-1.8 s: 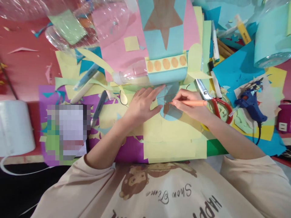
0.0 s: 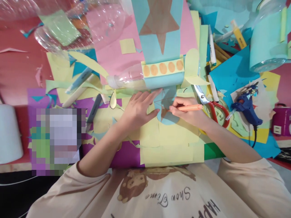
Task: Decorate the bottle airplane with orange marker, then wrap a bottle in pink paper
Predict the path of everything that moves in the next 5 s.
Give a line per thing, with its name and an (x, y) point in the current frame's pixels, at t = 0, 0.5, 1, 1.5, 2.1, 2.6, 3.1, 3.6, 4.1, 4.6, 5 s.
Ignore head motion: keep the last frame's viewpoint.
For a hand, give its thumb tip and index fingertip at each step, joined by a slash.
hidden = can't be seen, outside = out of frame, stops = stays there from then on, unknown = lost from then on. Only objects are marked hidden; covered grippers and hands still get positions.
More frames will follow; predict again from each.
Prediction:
orange marker: (186, 108) (186, 108) (188, 102) (182, 103) (182, 106) (183, 104) (183, 107) (184, 103) (183, 107) (184, 103) (184, 103)
right hand: (169, 108)/(179, 113) (169, 107)/(179, 112) (172, 100)/(172, 102) (170, 104)/(168, 103) (169, 107)/(169, 109) (171, 105)/(169, 105) (170, 108)/(170, 109) (171, 103)/(170, 104) (170, 109)/(171, 110) (171, 103)/(171, 104) (172, 103)/(171, 104)

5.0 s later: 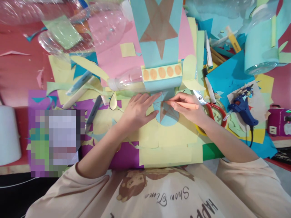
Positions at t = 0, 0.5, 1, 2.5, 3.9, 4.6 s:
right hand: (170, 104)/(170, 106) (169, 110)/(170, 112) (170, 105)/(170, 107) (171, 107)/(171, 109) (171, 105)/(172, 108) (172, 103)/(174, 106)

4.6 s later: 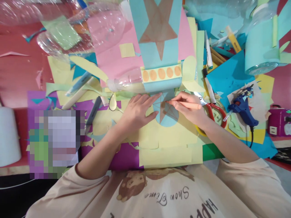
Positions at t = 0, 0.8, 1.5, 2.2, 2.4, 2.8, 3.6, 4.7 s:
right hand: (171, 104)/(174, 106) (170, 110)/(173, 114) (172, 105)/(174, 109) (173, 104)/(174, 108) (172, 107)/(175, 112) (172, 109)/(175, 114) (171, 108)/(172, 114) (173, 103)/(175, 108)

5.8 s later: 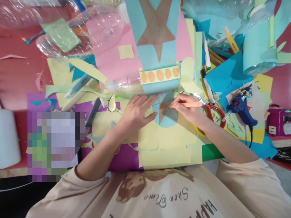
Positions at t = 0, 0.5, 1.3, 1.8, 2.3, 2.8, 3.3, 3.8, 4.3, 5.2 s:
orange marker: (185, 105) (185, 104) (185, 105) (186, 104) (186, 104) (186, 105) (185, 106) (189, 104) (184, 99) (180, 101)
right hand: (173, 105)/(174, 110) (173, 103)/(173, 107) (173, 105)/(175, 110) (173, 104)/(175, 109) (174, 104)/(175, 109) (174, 105)/(176, 110) (174, 106)/(176, 111) (175, 103)/(176, 109) (176, 100)/(170, 96) (173, 101)/(169, 99)

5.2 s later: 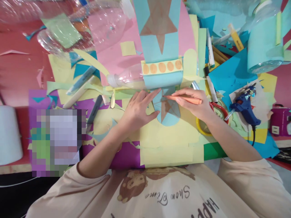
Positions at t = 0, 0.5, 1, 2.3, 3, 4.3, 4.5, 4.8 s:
right hand: (176, 99)/(171, 97) (175, 100)/(171, 98) (174, 103)/(170, 102) (174, 104)/(170, 104) (176, 98)/(172, 97) (176, 99)/(172, 99) (175, 101)/(172, 101) (175, 101)/(172, 101)

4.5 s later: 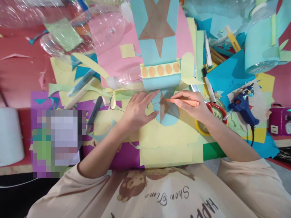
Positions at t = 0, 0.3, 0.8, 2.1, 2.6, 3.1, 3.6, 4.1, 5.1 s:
orange marker: (182, 102) (182, 102) (182, 102) (183, 101) (185, 102) stops

